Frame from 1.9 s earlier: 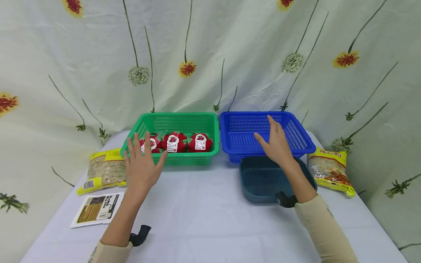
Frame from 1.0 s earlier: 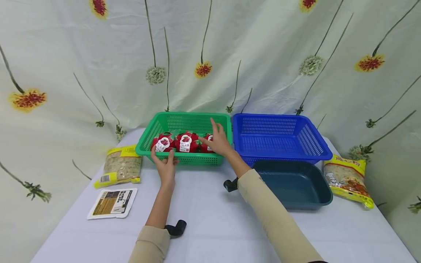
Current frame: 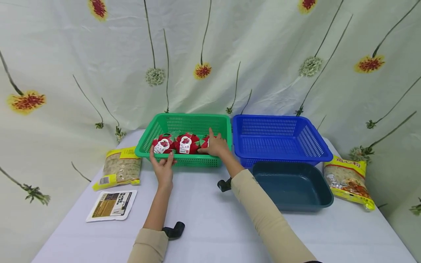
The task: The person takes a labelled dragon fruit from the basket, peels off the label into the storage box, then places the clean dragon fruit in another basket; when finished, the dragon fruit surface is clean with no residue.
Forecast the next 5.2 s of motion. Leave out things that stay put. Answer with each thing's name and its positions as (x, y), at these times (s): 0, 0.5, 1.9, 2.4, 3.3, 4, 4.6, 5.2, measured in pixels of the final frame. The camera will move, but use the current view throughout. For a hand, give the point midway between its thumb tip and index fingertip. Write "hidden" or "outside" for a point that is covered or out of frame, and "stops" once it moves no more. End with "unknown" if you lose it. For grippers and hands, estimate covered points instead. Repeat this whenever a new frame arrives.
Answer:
red dragon fruit: (208, 145) (208, 144) (211, 128) (222, 182) (212, 193) (213, 198) (213, 194) (213, 192)
white fruit label sticker: hidden hidden (216, 132) (234, 184) (223, 195) (224, 200) (222, 195) (221, 194)
left hand: (154, 149) (154, 149) (154, 149) (155, 148) (155, 148) (155, 148) (194, 171) (207, 190)
right hand: (196, 138) (197, 138) (200, 126) (210, 180) (201, 191) (211, 195) (210, 193) (215, 187)

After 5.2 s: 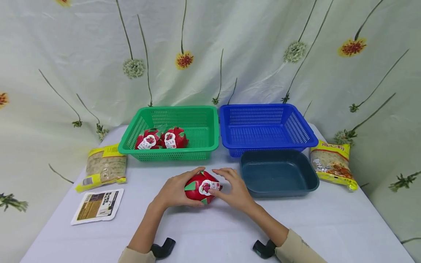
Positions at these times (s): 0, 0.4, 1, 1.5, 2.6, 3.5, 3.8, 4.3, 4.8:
red dragon fruit: (200, 187) (200, 183) (202, 183) (201, 181) (198, 178) (198, 177) (198, 177) (198, 177) (196, 180)
white fruit label sticker: (209, 188) (207, 184) (210, 184) (211, 185) (257, 175) stops
left hand: (196, 185) (193, 181) (195, 181) (194, 178) (190, 175) (190, 175) (190, 175) (191, 175) (187, 176)
right hand: (203, 181) (207, 177) (211, 176) (216, 176) (250, 166) (252, 167) (248, 172) (247, 174) (254, 167)

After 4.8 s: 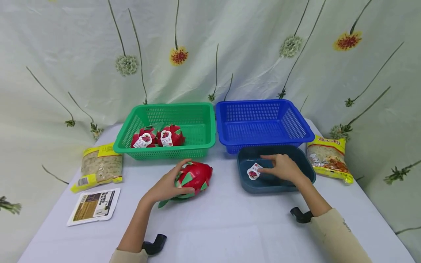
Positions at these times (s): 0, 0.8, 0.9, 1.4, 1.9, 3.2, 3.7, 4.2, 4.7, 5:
red dragon fruit: (193, 178) (193, 181) (195, 182) (242, 108) (249, 111) (280, 125) stops
left hand: (184, 174) (179, 179) (181, 178) (225, 109) (240, 110) (266, 120) (268, 119) (231, 97) (118, 124) (122, 144)
right hand: (251, 164) (293, 129) (292, 131) unknown

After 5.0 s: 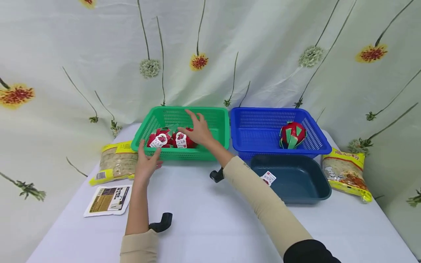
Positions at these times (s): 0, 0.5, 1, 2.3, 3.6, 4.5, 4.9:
red dragon fruit: (185, 139) (184, 138) (187, 138) (216, 184) (210, 181) (204, 181) (204, 179)
white fruit label sticker: (181, 140) (181, 139) (182, 139) (219, 192) (219, 183) (211, 180) (211, 178)
left hand: (143, 144) (148, 146) (148, 146) (149, 146) (148, 142) (200, 178) (199, 176)
right hand: (175, 119) (173, 134) (174, 134) (211, 180) (214, 173) (213, 171) (211, 171)

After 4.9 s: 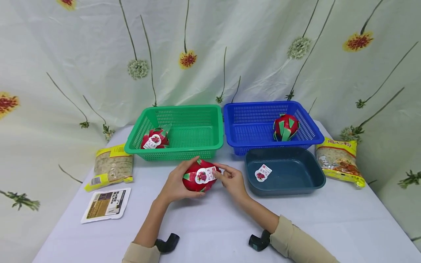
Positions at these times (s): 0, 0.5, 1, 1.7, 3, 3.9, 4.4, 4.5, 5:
red dragon fruit: (199, 177) (201, 178) (203, 178) (200, 176) (200, 175) (201, 174) (199, 179) (199, 180) (213, 155)
white fruit label sticker: (206, 175) (208, 177) (209, 180) (274, 170) (274, 175) stops
left hand: (193, 175) (196, 176) (197, 177) (195, 174) (194, 174) (194, 172) (187, 175) (186, 176) (195, 151)
right hand: (205, 169) (208, 170) (212, 178) (270, 160) (265, 170) (262, 172) (291, 130) (295, 124) (297, 131)

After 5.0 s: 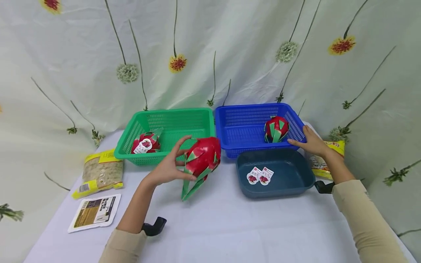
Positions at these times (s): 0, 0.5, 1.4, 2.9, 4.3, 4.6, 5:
red dragon fruit: (203, 158) (251, 101) (251, 129) stops
left hand: (186, 154) (239, 102) (240, 125) (125, 148) (121, 152) stops
right hand: (287, 132) (289, 132) (289, 133) (211, 109) (134, 139) stops

